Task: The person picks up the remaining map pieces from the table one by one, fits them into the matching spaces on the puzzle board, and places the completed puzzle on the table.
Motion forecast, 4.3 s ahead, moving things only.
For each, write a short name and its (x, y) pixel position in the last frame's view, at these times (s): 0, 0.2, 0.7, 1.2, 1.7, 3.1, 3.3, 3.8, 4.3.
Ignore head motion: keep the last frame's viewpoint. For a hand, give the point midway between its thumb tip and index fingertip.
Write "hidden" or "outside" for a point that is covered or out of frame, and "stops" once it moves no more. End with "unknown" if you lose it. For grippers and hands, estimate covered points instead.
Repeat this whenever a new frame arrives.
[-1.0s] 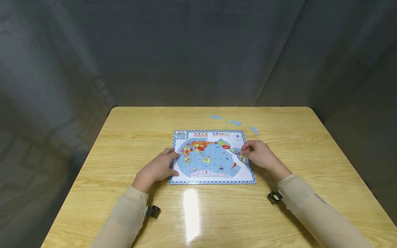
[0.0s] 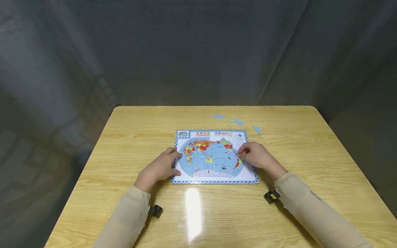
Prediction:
small blue ocean puzzle piece: (257, 130) (257, 130) (257, 130) (257, 130) (257, 130) (256, 131) (258, 131) (252, 137) (247, 144)
right hand: (243, 156) (243, 157) (243, 157) (245, 154) (258, 142) (263, 132) (262, 132) (256, 136) (251, 143)

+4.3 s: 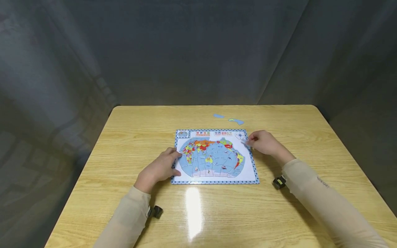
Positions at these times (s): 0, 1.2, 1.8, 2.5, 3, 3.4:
small blue ocean puzzle piece: (247, 143) (240, 151) stops
right hand: (251, 143) (245, 151) (244, 150) (244, 150) (242, 137) (242, 127)

